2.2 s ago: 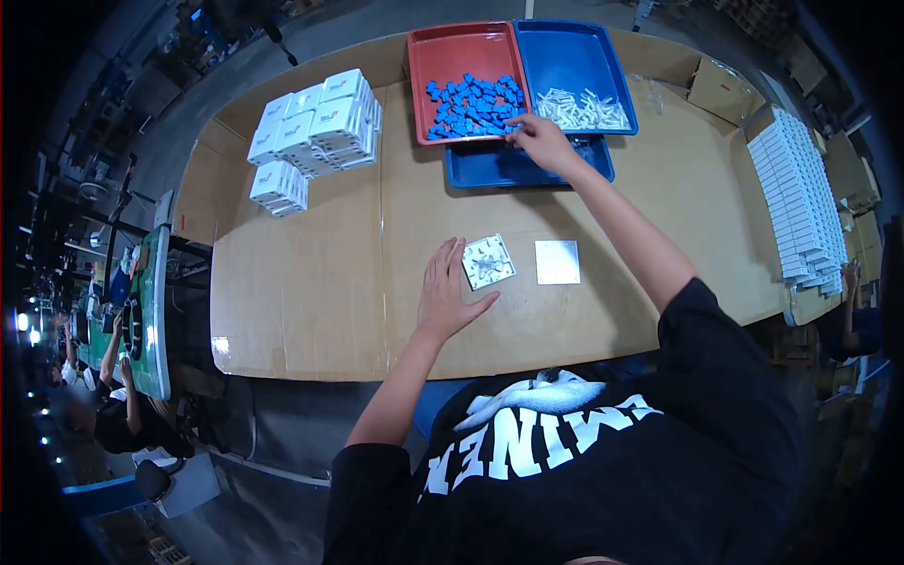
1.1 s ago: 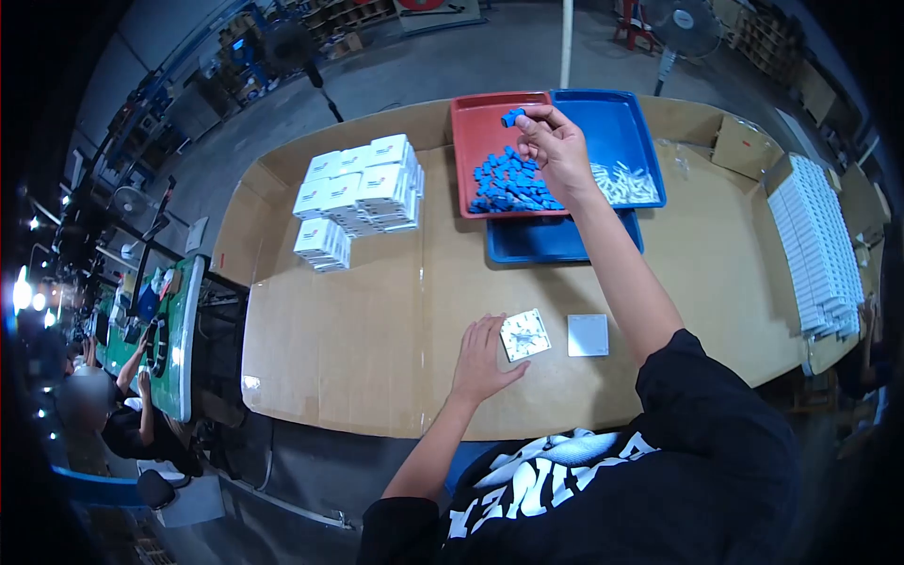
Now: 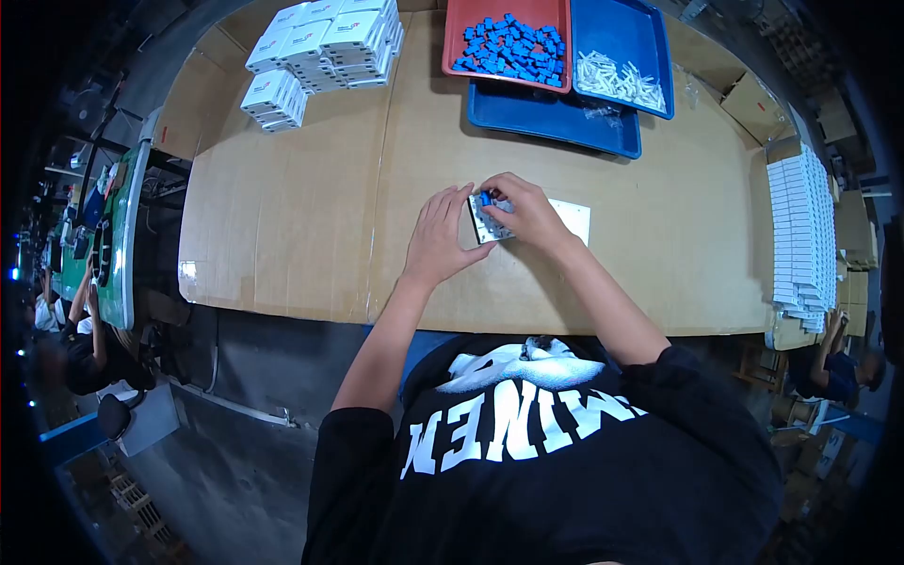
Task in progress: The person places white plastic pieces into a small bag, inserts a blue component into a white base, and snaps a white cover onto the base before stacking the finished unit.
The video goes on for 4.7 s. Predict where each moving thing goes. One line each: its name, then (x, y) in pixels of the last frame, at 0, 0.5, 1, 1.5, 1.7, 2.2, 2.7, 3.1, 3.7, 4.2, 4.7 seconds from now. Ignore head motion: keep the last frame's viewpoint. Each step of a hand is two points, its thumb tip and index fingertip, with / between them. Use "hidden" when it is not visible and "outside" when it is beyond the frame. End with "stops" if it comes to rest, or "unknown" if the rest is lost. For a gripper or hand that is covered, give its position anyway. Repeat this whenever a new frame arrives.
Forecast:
small blue component: (486, 199) (479, 206) (490, 192) (493, 197) (514, 225) (514, 249) (544, 232) (560, 237) (566, 237) (564, 240) (562, 246)
white square plastic base: (490, 218) (490, 218) (490, 218) (492, 215) (483, 224) (482, 230) (508, 216) (527, 222) (533, 223) stops
white square plastic cover: (568, 223) (568, 223) (568, 223) (561, 247) (558, 235) (566, 223) (586, 164) (560, 192) (559, 200) (552, 205) (548, 210)
left hand: (490, 242)/(470, 186) (488, 244)/(471, 186) (488, 251)/(468, 195) (510, 246)/(479, 194) (483, 233)/(461, 191) (453, 217)/(509, 201) (493, 197)/(544, 197) (513, 196)/(558, 196) (523, 195)/(563, 197) (523, 193)/(558, 197) (529, 192)/(563, 202)
right hand: (489, 209)/(486, 192) (487, 215)/(478, 198) (560, 216)/(556, 182) (579, 244)/(569, 237) (573, 236)/(568, 234) (561, 244)/(566, 204) (625, 147)/(570, 134) (575, 181)/(542, 172) (565, 201)/(540, 186) (551, 206)/(529, 199) (543, 213)/(527, 210)

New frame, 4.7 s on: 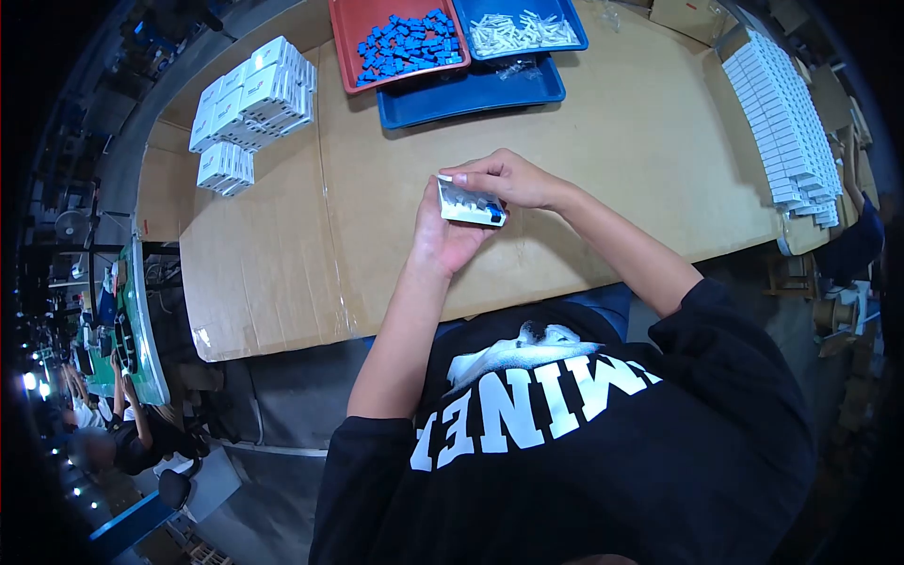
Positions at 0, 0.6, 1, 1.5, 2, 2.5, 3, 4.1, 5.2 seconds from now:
white square plastic base: (470, 205) (473, 223) (466, 229) (444, 235) (460, 215) (477, 250) (461, 210) (485, 223) (490, 231)
white square plastic cover: (470, 182) (475, 213) (472, 225) (451, 231) (461, 219) (482, 261) (459, 214) (486, 232) (496, 238)
left hand: (439, 172)/(478, 169) (431, 179)/(480, 172) (418, 186)/(469, 172) (401, 189)/(453, 166) (452, 205)/(455, 178) (480, 269)/(471, 220) (427, 214)/(418, 189) (484, 246)/(465, 213) (471, 233)/(520, 238)
right hand: (457, 187)/(449, 189) (474, 239)/(448, 191) (472, 265)/(441, 200) (463, 284)/(423, 210) (489, 239)/(501, 124) (524, 264)/(511, 224) (478, 226)/(476, 196) (503, 249)/(492, 207) (524, 212)/(507, 185)

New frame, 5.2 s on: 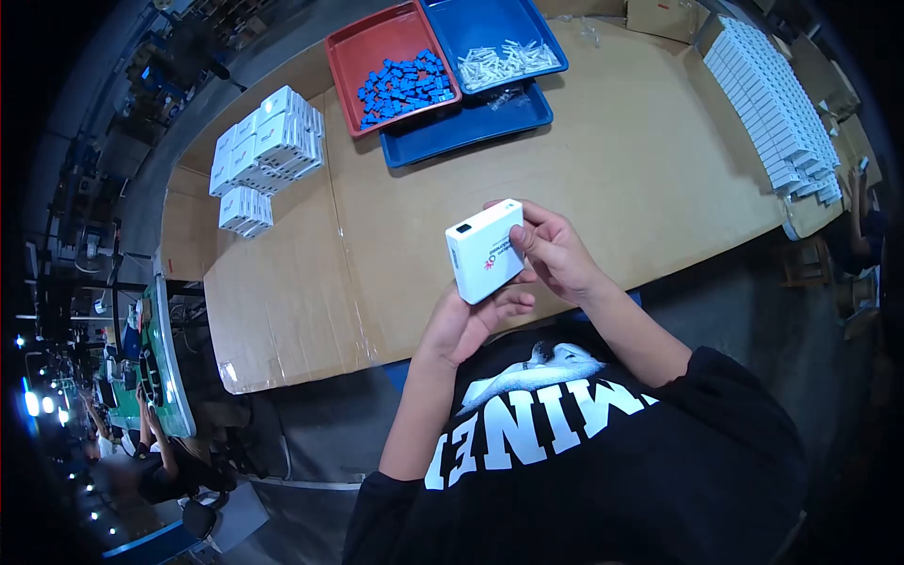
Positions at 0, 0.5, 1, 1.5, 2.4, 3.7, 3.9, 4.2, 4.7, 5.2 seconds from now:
white square plastic base: (484, 250) (504, 255) (649, 207) (811, 210) (814, 183) hidden hidden hidden hidden hidden
white square plastic cover: (490, 256) (510, 257) (652, 211) (811, 210) (814, 183) hidden hidden hidden hidden hidden
white plastic box with logo lid: (237, 208) (237, 208) (237, 208) (237, 208) (237, 208) (237, 208) (237, 208) (237, 208) (231, 209) (212, 221)
left hand: (470, 254)/(516, 255) (510, 285)/(478, 254) (548, 317)/(537, 280) (589, 286)/(590, 245) (602, 279)/(600, 238) (410, 283)/(377, 256) (313, 307)/(285, 292) (285, 317)/(264, 310) stops
right hand: (513, 229)/(497, 207) (506, 285)/(519, 226) (661, 216)/(657, 187) (822, 194)/(834, 205) (802, 166)/(819, 174) (509, 267)/(511, 265) (436, 232)/(435, 233) (269, 212)/(279, 218) (226, 213)/(248, 212) (218, 225)/(228, 231)

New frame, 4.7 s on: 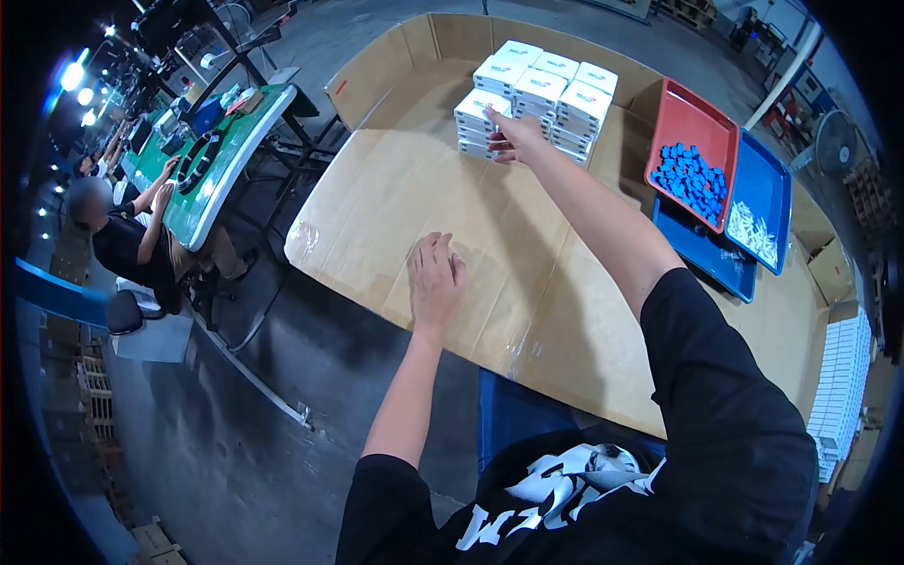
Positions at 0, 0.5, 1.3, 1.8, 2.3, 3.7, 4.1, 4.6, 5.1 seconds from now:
white plastic box with logo lid: (482, 109) (492, 106) (677, 322) (707, 392) (693, 423) (678, 435) (687, 426) (672, 431) (677, 427)
left hand: (454, 258)/(448, 237) (459, 260)/(449, 239) (577, 278)/(565, 258) (708, 379)/(711, 383) (693, 406)/(701, 403) (681, 422)/(678, 415) (684, 432)/(677, 405) (678, 417)/(677, 417) (681, 415)/(682, 413)
right hand: (484, 109)/(497, 130) (512, 119)/(502, 132) (714, 319)/(714, 293) (703, 424)/(728, 382) (681, 452)/(712, 409) (683, 471)/(694, 420) (720, 452)/(699, 402) (683, 450)/(687, 407) (672, 456)/(694, 409)

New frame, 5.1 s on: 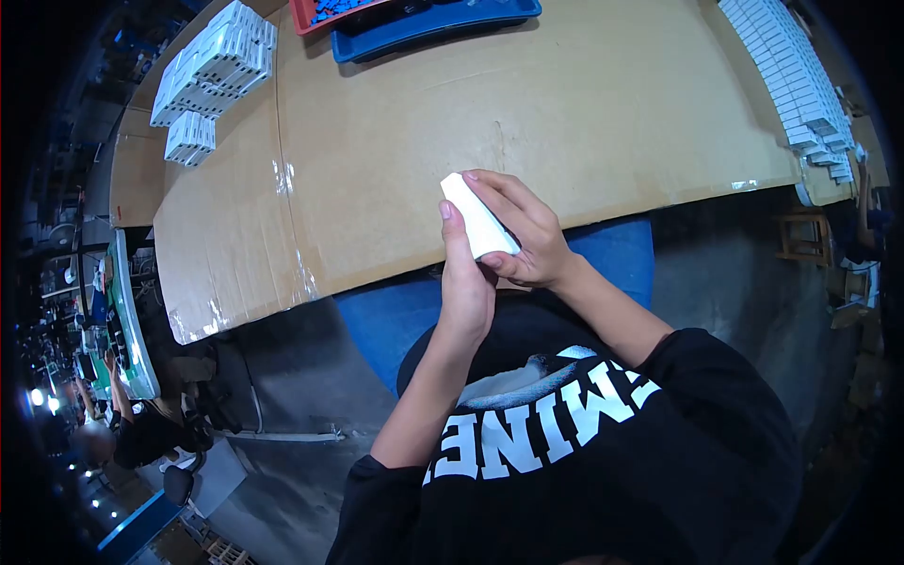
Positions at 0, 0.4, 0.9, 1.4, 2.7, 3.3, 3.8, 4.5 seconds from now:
white plastic box with logo lid: (479, 218) (475, 220) (437, 216) (427, 221) (425, 226) (428, 246) (427, 221) (476, 244)
left hand: (446, 202)/(488, 193) (448, 209)/(483, 199) (432, 210)/(413, 182) (416, 224)/(397, 179) (454, 280)/(396, 180) (428, 290)/(404, 197) (448, 279)/(379, 178) (430, 217)/(482, 199)
right hand: (477, 267)/(471, 179) (489, 270)/(474, 186) (463, 238)/(448, 185) (454, 256)/(438, 205) (433, 237)/(423, 199) (443, 253)/(424, 207) (451, 228)/(432, 191) (474, 297)/(454, 211)

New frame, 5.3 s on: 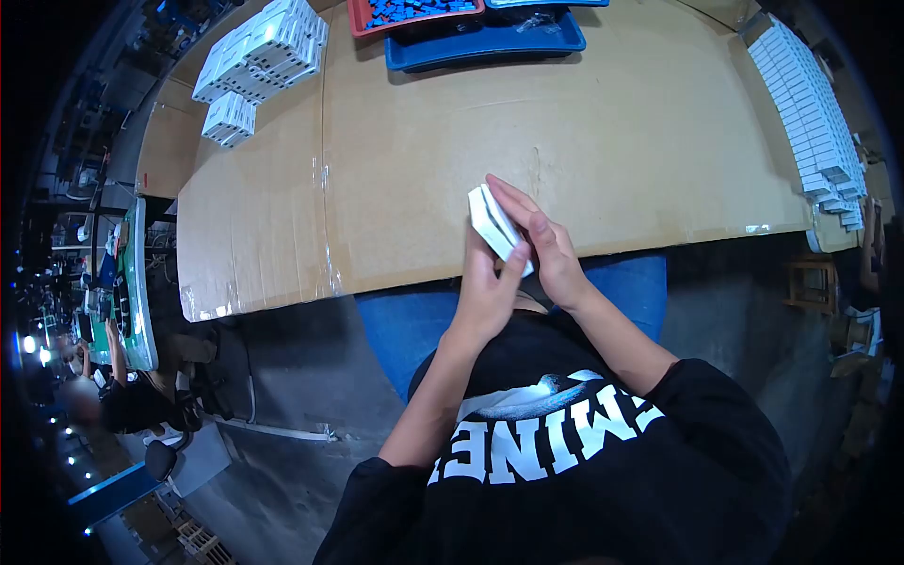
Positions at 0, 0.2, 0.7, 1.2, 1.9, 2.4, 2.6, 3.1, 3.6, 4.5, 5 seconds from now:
white plastic box with logo lid: (499, 227) (472, 226) (474, 226) (476, 230) (490, 220) (469, 220) (470, 222) (475, 240) (486, 237) (476, 266) (466, 233)
left hand: (519, 243)/(500, 209) (455, 226)/(480, 210) (466, 221)/(488, 217) (465, 221)/(492, 231) (519, 257)/(457, 180) (454, 228)/(441, 182) (452, 234)/(442, 183) (455, 252)/(442, 192) (511, 260)/(449, 190) (478, 294)/(456, 219) (477, 272)/(432, 198)
right hand: (544, 213)/(497, 189) (499, 270)/(483, 212) (501, 255)/(491, 216) (499, 259)/(494, 223) (501, 231)/(489, 202) (483, 262)/(480, 211) (482, 263)/(482, 212) (498, 268)/(489, 218) (493, 240)/(482, 211) (487, 274)/(477, 225) (492, 259)/(484, 208)

